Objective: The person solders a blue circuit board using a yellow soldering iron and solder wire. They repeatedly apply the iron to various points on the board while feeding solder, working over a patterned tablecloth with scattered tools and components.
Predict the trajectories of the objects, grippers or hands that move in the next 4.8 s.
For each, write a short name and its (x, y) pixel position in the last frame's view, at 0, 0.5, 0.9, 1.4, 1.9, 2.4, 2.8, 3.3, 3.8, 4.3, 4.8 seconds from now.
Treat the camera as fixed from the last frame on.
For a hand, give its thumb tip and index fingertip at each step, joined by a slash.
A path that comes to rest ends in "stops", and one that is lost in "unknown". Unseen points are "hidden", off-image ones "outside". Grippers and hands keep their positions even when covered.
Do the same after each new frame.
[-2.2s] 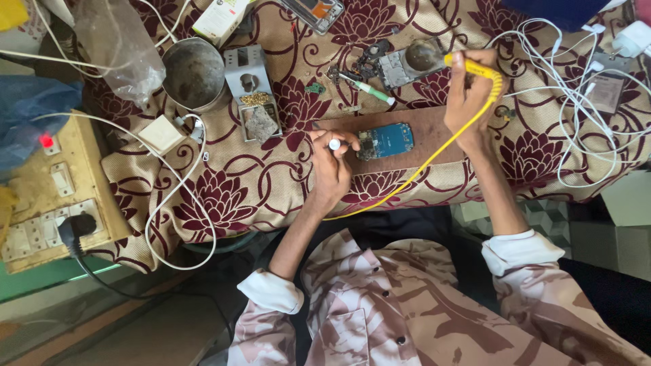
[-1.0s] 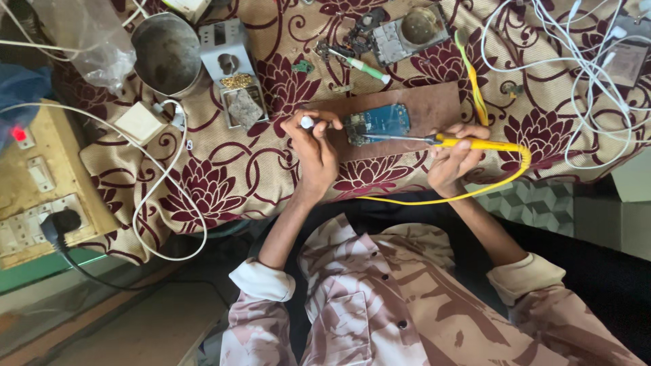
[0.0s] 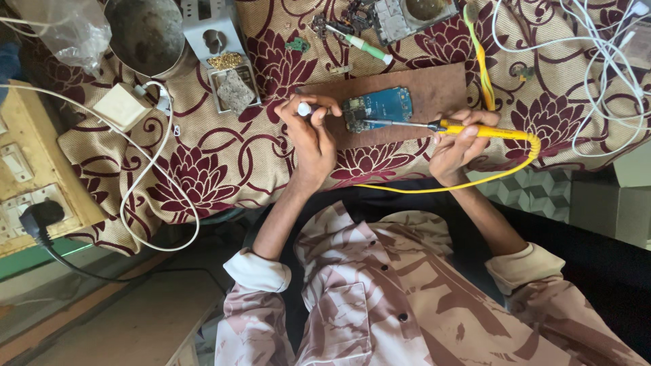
right hand: (476, 126)/(467, 119) (484, 125)/(473, 119) (492, 119)/(479, 116) (493, 116)/(481, 113) (479, 120)/(469, 113) (478, 121)/(467, 112) (474, 117)/(466, 113) (473, 118)/(467, 113) (481, 129)/(471, 118) (472, 125)/(466, 114) (467, 122)/(462, 114)

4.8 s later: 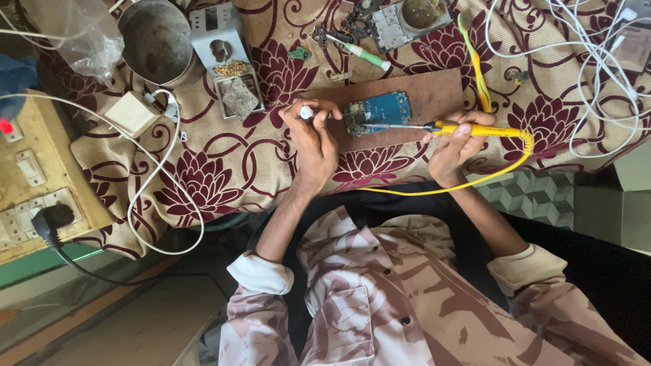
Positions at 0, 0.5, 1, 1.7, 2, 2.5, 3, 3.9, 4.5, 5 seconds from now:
yellow soldering iron: (448, 128) (445, 130) (446, 134) (445, 135) (443, 138) (429, 159) (438, 155) (436, 146) (435, 138) (436, 139)
screwdriver with white cap: (310, 112) (309, 115) (304, 117) (307, 119) (307, 122) (302, 131) (305, 127) (307, 118) (309, 121) (311, 122)
left hand: (320, 109)/(316, 103) (321, 113)/(315, 108) (313, 114)/(308, 105) (319, 115)/(312, 110) (320, 120)/(314, 116) (315, 130)/(309, 123) (316, 123)/(312, 117) (320, 116)/(312, 110) stops
right hand: (466, 125)/(460, 118) (465, 129)/(462, 120) (467, 131)/(461, 121) (463, 132)/(461, 124) (459, 137)/(456, 131) (434, 165)/(441, 153) (447, 159)/(453, 149) (446, 147)/(451, 141) (443, 141)/(445, 133) (447, 140)/(447, 131)

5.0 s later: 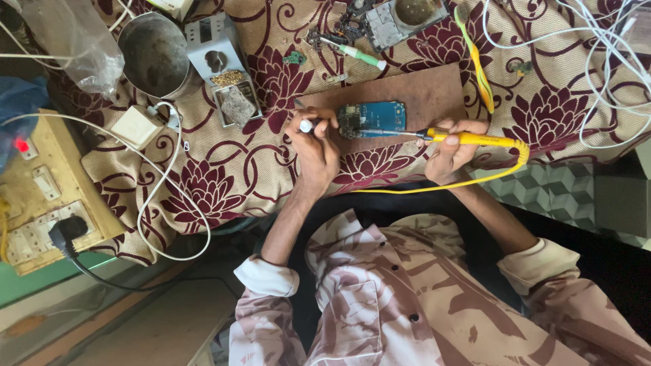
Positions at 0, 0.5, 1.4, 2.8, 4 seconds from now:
yellow soldering iron: (439, 135) (444, 135) (451, 128) (453, 131) (499, 109)
screwdriver with white cap: (310, 125) (318, 127) (321, 127) (320, 134) (319, 134)
left hand: (320, 121)/(314, 115) (326, 126)/(319, 111) (328, 127)/(322, 116) (332, 135)/(324, 126) (328, 132)/(322, 122)
right hand: (450, 136)/(450, 127) (451, 138)/(458, 131) (469, 129)/(467, 121) (469, 127)/(468, 120) (529, 98)/(527, 92)

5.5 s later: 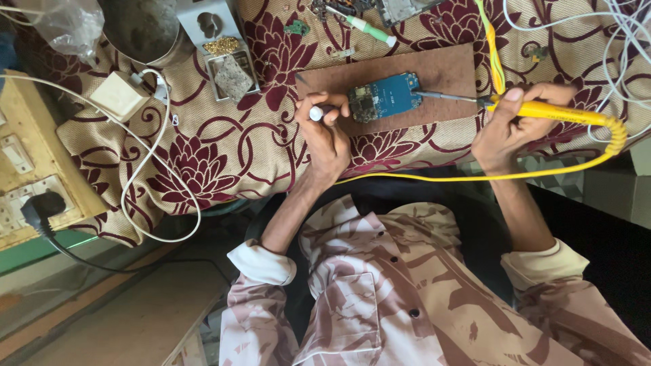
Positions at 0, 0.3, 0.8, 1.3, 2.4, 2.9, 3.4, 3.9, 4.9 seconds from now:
yellow soldering iron: (509, 105) (492, 107) (478, 103) (479, 87) (513, 83) (520, 78) (523, 90) (508, 97) (508, 97)
screwdriver with white cap: (321, 112) (325, 111) (323, 111) (329, 111) (318, 111) (322, 112) (317, 114) (321, 116) (304, 119)
left hand: (328, 110)/(323, 96) (331, 110)/(328, 96) (329, 106)/(326, 95) (334, 111)/(331, 94) (325, 109)/(321, 94) (330, 111)/(326, 96) (324, 114)/(320, 96) (329, 111)/(326, 100) (311, 119)/(306, 103)
right hand: (520, 92)/(524, 99) (487, 97)/(498, 108) (472, 84)/(480, 103) (468, 59)/(471, 90) (526, 64)/(527, 75) (540, 89)/(536, 75) (565, 89)/(538, 86) (547, 97)/(527, 92) (549, 96)/(528, 91)

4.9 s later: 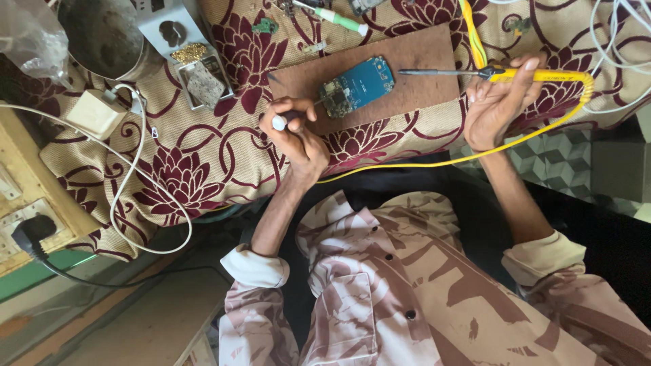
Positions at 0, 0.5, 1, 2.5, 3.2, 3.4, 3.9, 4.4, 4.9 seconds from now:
yellow soldering iron: (498, 74) (496, 74) (485, 74) (481, 79) (476, 81) (476, 82) (483, 79) (481, 82) (477, 82)
screwdriver with white cap: (287, 119) (276, 117) (272, 117) (275, 116) (287, 120) (284, 119) (285, 122) (279, 117) (283, 117)
left hand: (295, 118)/(287, 103) (281, 116)/(268, 99) (280, 118)/(270, 99) (281, 116)/(274, 98) (292, 120)/(284, 100) (292, 121)/(281, 99) (293, 125)/(284, 102) (283, 116)/(274, 97) (289, 116)/(280, 92)
right hand: (541, 70)/(519, 66) (536, 68)/(516, 67) (518, 67)/(499, 69) (507, 69)/(501, 74) (499, 70)/(494, 73) (501, 71)/(495, 73) (513, 68)/(503, 72) (511, 72)/(500, 72) (501, 72)/(491, 70)

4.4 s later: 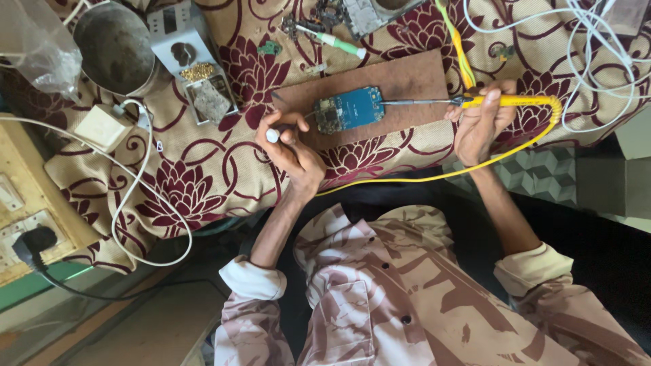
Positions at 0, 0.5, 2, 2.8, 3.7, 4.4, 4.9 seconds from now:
yellow soldering iron: (471, 102) (467, 101) (458, 85) (443, 106) outside outside (492, 37)
screwdriver with white cap: (280, 132) (284, 132) (295, 133) (292, 130) (304, 132) (308, 127) (301, 129)
left hand: (284, 131)/(276, 113) (290, 131)/(282, 109) (300, 129)/(290, 105) (298, 128)/(286, 101) (310, 126)/(300, 102) (312, 123)/(304, 100) (305, 123)/(297, 100)
right hand: (498, 92)/(488, 93) (489, 93)/(480, 91) (452, 70)/(468, 85) (427, 88)/(440, 114) outside outside (501, 47)/(503, 26)

